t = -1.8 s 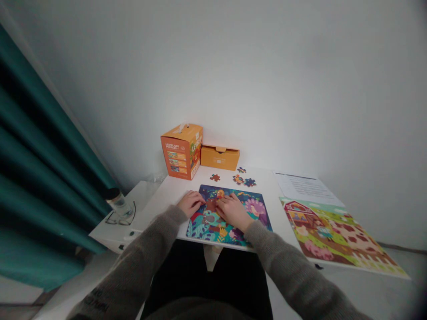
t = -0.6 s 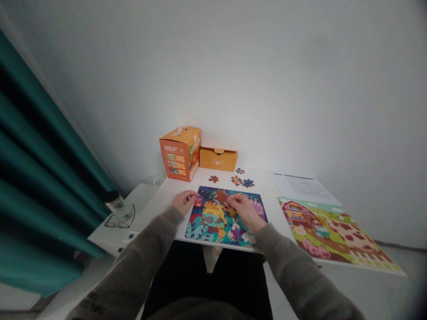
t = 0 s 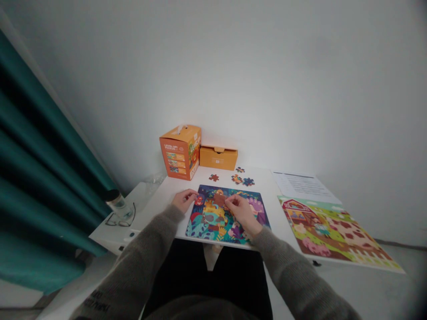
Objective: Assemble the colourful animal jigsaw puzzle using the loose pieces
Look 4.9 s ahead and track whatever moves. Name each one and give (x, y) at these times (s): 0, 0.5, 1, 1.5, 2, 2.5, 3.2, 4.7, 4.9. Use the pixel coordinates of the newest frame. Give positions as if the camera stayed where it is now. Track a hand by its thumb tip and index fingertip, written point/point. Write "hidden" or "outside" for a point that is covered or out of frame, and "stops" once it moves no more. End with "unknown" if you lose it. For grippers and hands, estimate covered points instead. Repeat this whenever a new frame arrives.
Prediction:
brown jigsaw piece: (220, 199) (219, 201) (218, 204) (210, 214) (208, 216) stops
brown jigsaw piece: (213, 178) (213, 178) (213, 178) (213, 178) (213, 178) (213, 178) (213, 178) (212, 188) (210, 201)
left hand: (195, 196)/(198, 196) (195, 196)/(198, 197) (196, 196)/(199, 198) (200, 209)/(203, 213) (197, 217)/(204, 220) (201, 221)/(202, 221) (201, 221)/(207, 220) (191, 203)/(196, 205) (194, 205)/(198, 206)
right hand: (225, 201)/(227, 204) (226, 202)/(223, 195) (223, 205)/(220, 200) (217, 214)/(213, 210) (213, 218)/(212, 213) (208, 230)/(204, 224) (208, 235)/(205, 225) (214, 188)/(212, 184) (214, 200)/(211, 197)

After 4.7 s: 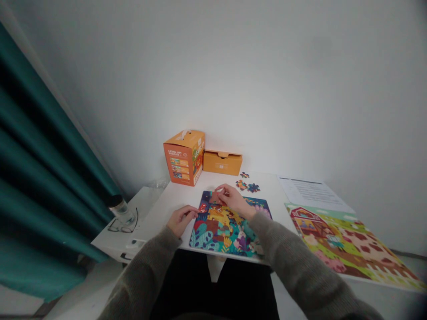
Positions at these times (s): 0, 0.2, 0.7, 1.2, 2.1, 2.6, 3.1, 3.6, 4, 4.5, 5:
brown jigsaw piece: (217, 196) (215, 209) (217, 209) (227, 227) (225, 218) (214, 214) stops
left hand: (195, 212)/(200, 213) (198, 213)/(203, 214) (201, 216)/(204, 217) (201, 216)/(204, 216) (199, 215)/(204, 215) (202, 218)/(207, 217) (204, 222)/(209, 217) (205, 224)/(213, 217) (206, 225)/(213, 219) (198, 213)/(204, 212) (199, 213)/(204, 212)
right hand: (219, 195)/(216, 191) (219, 208)/(216, 205) (221, 208)/(219, 205) (231, 223)/(230, 224) (228, 215)/(222, 210) (219, 207)/(216, 208) (218, 213)/(216, 211) (224, 227)/(216, 220) (226, 228)/(214, 220) (243, 188)/(245, 184) (240, 184)/(243, 185)

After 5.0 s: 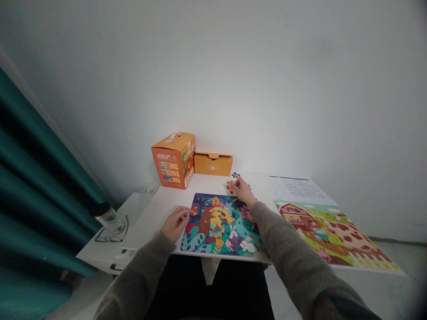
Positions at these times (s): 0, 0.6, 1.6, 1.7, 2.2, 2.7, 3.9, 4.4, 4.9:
orange and yellow jigsaw piece: (233, 187) (220, 209) (218, 220) (217, 224) (216, 217) (220, 211) (237, 217) (230, 219) (220, 226)
left hand: (189, 216)/(195, 215) (191, 215)/(195, 213) (205, 214)/(208, 216) (204, 221)/(208, 222) (199, 219)/(209, 217) (201, 219)/(209, 221) (203, 218)/(208, 219) (202, 217)/(208, 219) (218, 217)/(216, 212)
right hand: (231, 185)/(233, 186) (227, 209)/(229, 214) (223, 228)/(221, 218) (224, 233)/(223, 225) (220, 222)/(220, 217) (224, 214)/(224, 207) (244, 224)/(243, 205) (233, 228)/(235, 209) (226, 236)/(223, 215)

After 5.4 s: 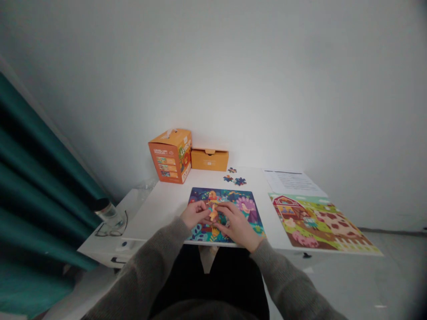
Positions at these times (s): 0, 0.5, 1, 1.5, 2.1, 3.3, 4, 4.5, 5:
orange and yellow jigsaw piece: (213, 213) (213, 214) (216, 210) (217, 213) (214, 208) (222, 205) (214, 210) stops
left hand: (214, 211)/(205, 212) (216, 209)/(214, 207) (215, 208)/(216, 203) (213, 205)/(216, 203) (197, 210)/(204, 213) (198, 210)/(205, 211) (198, 211)/(205, 212) (196, 210)/(204, 212) (196, 216)/(207, 215)
right hand: (217, 222)/(214, 210) (217, 224)/(215, 205) (218, 223)/(220, 212) (223, 221)/(219, 211) (216, 216)/(214, 206) (227, 202)/(221, 201) (224, 210)/(217, 213) (218, 210)/(215, 210) (213, 214)/(208, 207)

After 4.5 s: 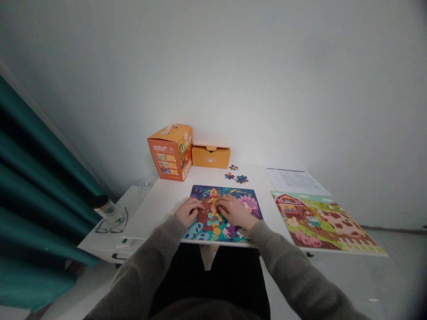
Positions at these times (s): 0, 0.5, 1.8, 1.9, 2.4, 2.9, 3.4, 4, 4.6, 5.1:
orange and yellow jigsaw piece: (214, 207) (212, 207) (212, 205) (212, 211) (211, 212) (212, 217) stops
left hand: (197, 209)/(205, 211) (196, 215)/(207, 214) (197, 214)/(207, 214) (197, 214)/(206, 214) (197, 214)/(207, 213) (207, 220)/(207, 217) (207, 222)/(210, 215) (208, 224)/(210, 216) (193, 204)/(195, 206) (194, 204)/(195, 206)
right hand: (220, 208)/(216, 208) (214, 213)/(209, 206) (213, 202)/(209, 204) (212, 205)/(208, 207) (212, 214)/(209, 211) (217, 227)/(214, 221) (224, 219)/(217, 219) (226, 232)/(216, 226) (242, 187)/(239, 182) (240, 183)/(240, 176)

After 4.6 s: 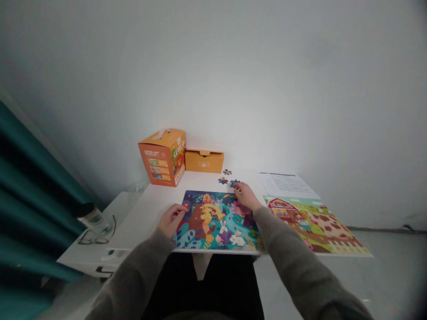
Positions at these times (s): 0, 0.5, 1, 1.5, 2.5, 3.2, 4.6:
blue jigsaw piece: (235, 183) (233, 183) (225, 191) (221, 207) (205, 224) (198, 213) (191, 202)
left hand: (185, 210)/(186, 212) (186, 210)/(187, 213) (186, 211)/(187, 214) (187, 212)/(188, 214) (198, 220)/(203, 212) (197, 209)/(195, 206) (193, 201)/(189, 201)
right hand: (234, 192)/(231, 187) (233, 188)/(233, 181) (229, 190)/(226, 185) (226, 207)/(226, 201) (210, 222)/(211, 233) (235, 223)/(233, 222) (232, 226)/(230, 222)

